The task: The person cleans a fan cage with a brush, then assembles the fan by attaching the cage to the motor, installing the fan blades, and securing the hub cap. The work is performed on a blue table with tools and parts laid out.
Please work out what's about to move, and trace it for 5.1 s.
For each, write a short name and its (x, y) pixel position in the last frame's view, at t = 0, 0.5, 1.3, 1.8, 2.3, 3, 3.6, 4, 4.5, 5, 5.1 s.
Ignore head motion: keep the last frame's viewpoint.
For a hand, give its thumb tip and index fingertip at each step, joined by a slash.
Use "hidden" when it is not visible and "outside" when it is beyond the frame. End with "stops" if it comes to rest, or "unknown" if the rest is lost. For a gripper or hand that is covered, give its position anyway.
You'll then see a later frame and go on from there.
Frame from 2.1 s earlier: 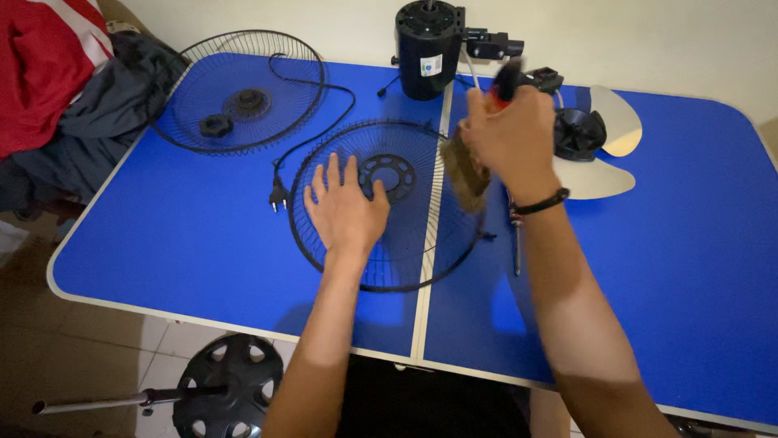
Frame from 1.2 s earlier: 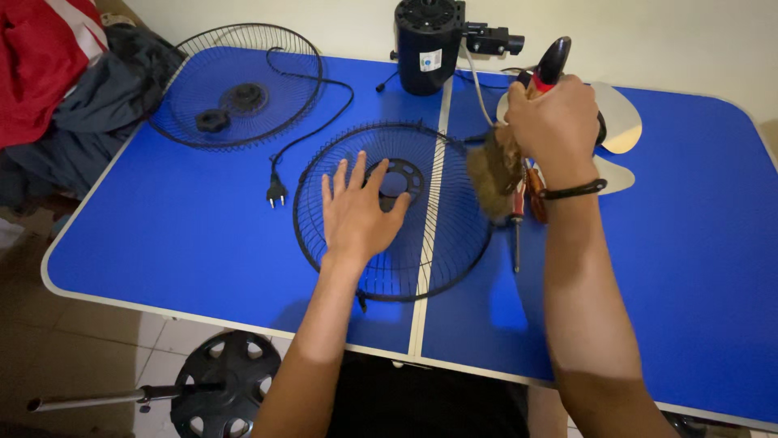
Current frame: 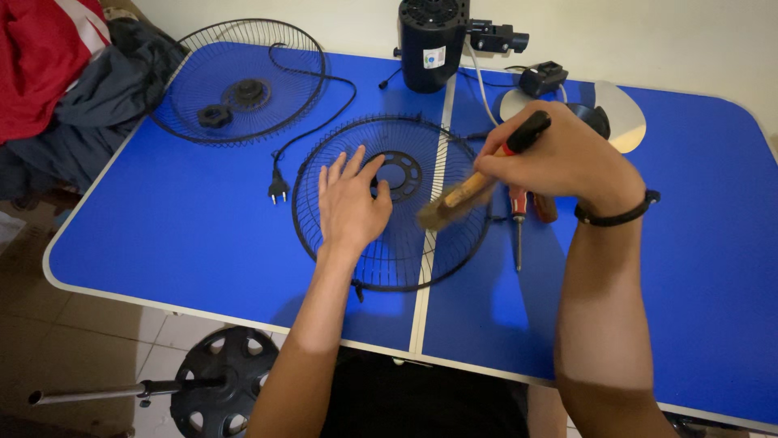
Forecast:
wooden paintbrush with red and black handle: (478, 180) (500, 196) (456, 118) (475, 150) (473, 197) (425, 200) (398, 140) (431, 220) (431, 228) (426, 203) (414, 183)
left hand: (382, 186)/(379, 157) (384, 186)/(378, 157) (374, 174)/(373, 152) (371, 171)/(371, 152) (357, 161)/(363, 149) (354, 160)/(361, 151) (351, 164)/(355, 151) (341, 159)/(345, 144) (339, 159)/(344, 144) (335, 163)/(341, 148) (314, 160)/(327, 146)
right hand: (481, 163)/(476, 170) (501, 174)/(512, 186) (454, 129)/(450, 114) (474, 125)/(482, 138) (447, 164)/(485, 188) (390, 186)/(455, 196) (392, 141)/(401, 133) (396, 201)/(446, 214) (395, 205)/(439, 217) (409, 179)/(436, 197) (413, 162)/(417, 165)

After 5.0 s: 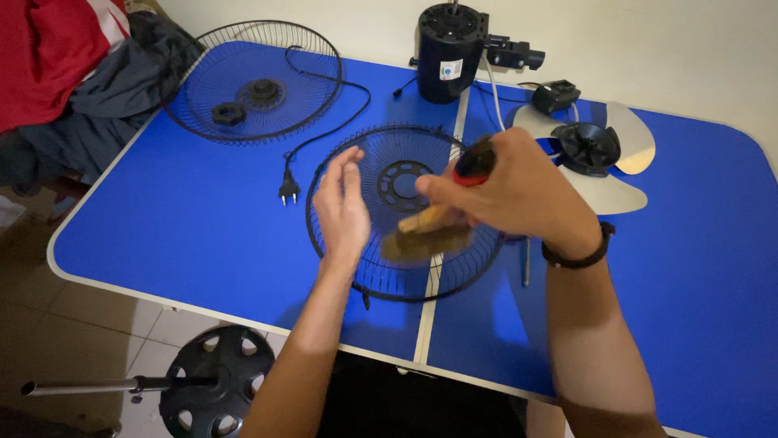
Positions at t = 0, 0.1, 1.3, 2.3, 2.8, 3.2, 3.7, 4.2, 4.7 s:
wooden paintbrush with red and black handle: (441, 213) (432, 192) (430, 194) (462, 193) (430, 210) (431, 191) (437, 208) (459, 180) (437, 209)
left hand: (349, 167)/(355, 153) (328, 163)/(342, 150) (346, 183)/(349, 167) (348, 190)/(350, 168) (349, 192)/(350, 169) (348, 193)/(350, 170) (349, 192)/(351, 170) (348, 192)/(350, 170) (352, 194)/(356, 173)
right hand: (426, 188)/(451, 207) (432, 171)/(435, 175) (439, 202)/(427, 181) (464, 200)/(449, 195) (443, 238)/(421, 225) (424, 211)/(415, 191) (447, 211)/(432, 203) (466, 201)/(449, 191) (440, 228)/(430, 204)

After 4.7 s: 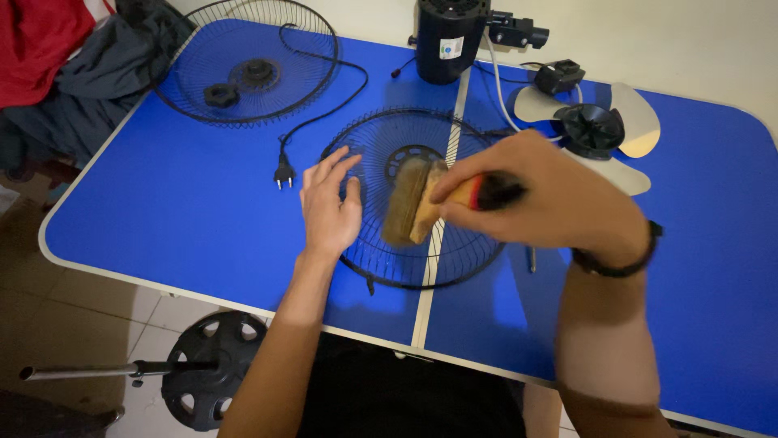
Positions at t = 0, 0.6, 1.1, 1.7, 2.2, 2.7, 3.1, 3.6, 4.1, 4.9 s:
wooden paintbrush with red and black handle: (444, 197) (402, 149) (437, 132) (420, 155) (406, 157) (414, 137) (419, 160) (411, 156) (391, 149) (421, 129)
left hand: (353, 181)/(357, 159) (329, 167)/(334, 149) (320, 166)/(335, 157) (312, 162)/(332, 156) (312, 164)/(334, 158) (300, 157)/(330, 153) (301, 156)/(331, 152) (304, 158)/(314, 143) (308, 157)/(314, 142) (312, 161)/(319, 146)
right hand: (447, 218)/(437, 192) (410, 164)/(403, 137) (437, 141)/(437, 119) (414, 162)/(407, 141) (397, 165)/(390, 141) (413, 147)/(410, 125) (428, 154)/(420, 150) (422, 135)/(421, 133) (404, 147)/(398, 134) (428, 127)/(427, 113)

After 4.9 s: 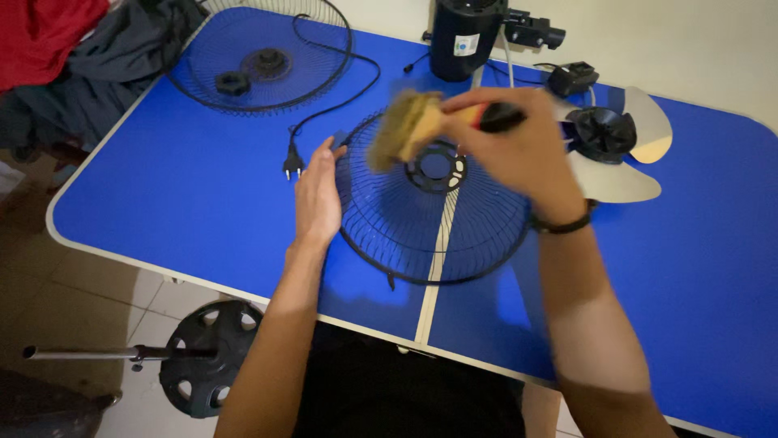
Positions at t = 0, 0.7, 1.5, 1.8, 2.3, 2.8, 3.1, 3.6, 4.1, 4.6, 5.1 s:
black wire fan cage with open hub ring: (434, 192) (431, 190) (434, 192) (435, 191) (437, 192) (434, 192) (437, 190) (437, 190) (427, 171) stops
wooden paintbrush with red and black handle: (438, 124) (398, 133) (432, 132) (413, 112) (442, 113) (435, 122) (401, 116) (436, 123) (411, 117) (388, 120) (405, 113)
left hand: (323, 153)/(330, 138) (323, 151)/(335, 137) (325, 150)/(336, 140) (325, 153)/(335, 142) (329, 150)/(335, 139) (361, 169)/(339, 143) (362, 167)/(336, 144) (356, 167)/(335, 143) (351, 165)/(326, 140) (378, 175)/(297, 133) (383, 179)/(307, 136)
right hand: (445, 122)/(444, 109) (408, 140)/(405, 125) (444, 120)/(440, 119) (428, 109)/(422, 97) (457, 98)/(452, 96) (443, 109)/(441, 111) (408, 126)/(406, 112) (446, 102)/(439, 109) (438, 105)/(424, 104) (404, 132)/(402, 116) (423, 110)/(418, 107)

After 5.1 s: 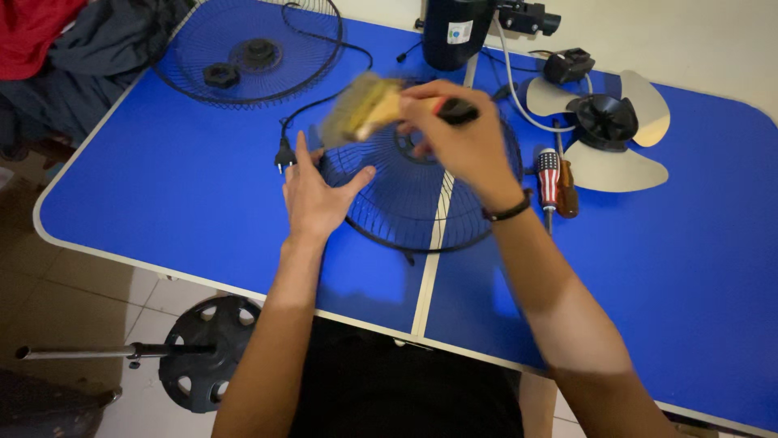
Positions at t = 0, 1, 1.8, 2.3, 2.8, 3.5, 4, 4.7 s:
wooden paintbrush with red and black handle: (391, 108) (404, 120) (416, 112) (423, 116) (412, 122) (405, 119) (387, 116) (409, 126)
left hand: (373, 176)/(294, 133) (369, 177)/(306, 134) (369, 174)/(304, 134) (368, 176)/(307, 131) (368, 175)/(306, 131) (365, 170)/(305, 130) (381, 182)/(311, 128) (384, 187)/(310, 133)
right hand: (410, 105)/(404, 101) (417, 117)/(410, 109) (422, 109)/(420, 96) (435, 110)/(431, 105) (420, 108)/(422, 107) (419, 109)/(412, 104) (403, 111)/(397, 106) (425, 110)/(416, 109)

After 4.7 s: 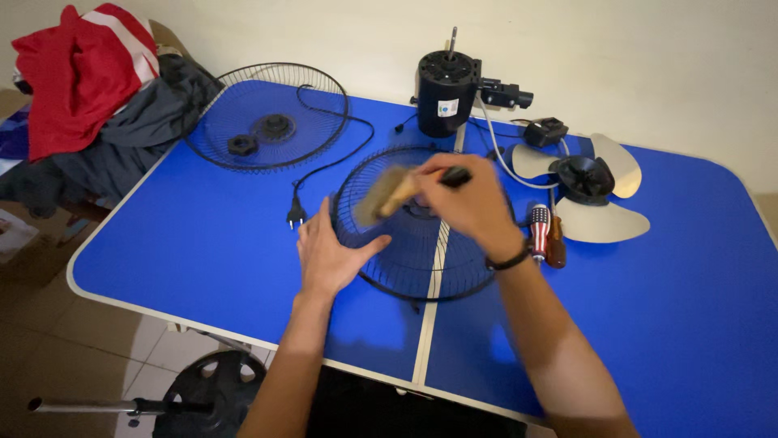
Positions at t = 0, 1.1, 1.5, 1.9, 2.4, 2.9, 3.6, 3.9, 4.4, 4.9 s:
black wire fan cage with open hub ring: (422, 223) (420, 221) (394, 166) (297, 72) (378, 40) (371, 23) outside outside outside outside
wooden paintbrush with red and black handle: (407, 190) (464, 173) (562, 131) (531, 188) (439, 258) (442, 265) stops
left hand: (388, 243)/(323, 197) (327, 181)/(343, 191) (279, 152)/(298, 157) (243, 92)/(244, 109) (297, 26)/(308, 53) (320, 22)/(318, 55) (303, 22)/(299, 52) (291, 23)/(289, 53) (287, 26)/(289, 69) (404, 82)/(366, 82)
right hand: (421, 176)/(413, 176) (484, 144)/(483, 152) (633, 98)/(602, 120) (542, 113)/(554, 151) (397, 231)/(423, 226) (422, 179)/(439, 170) (444, 114)/(473, 71) (448, 117)/(472, 79) (453, 135)/(460, 85) (453, 157)/(463, 105)

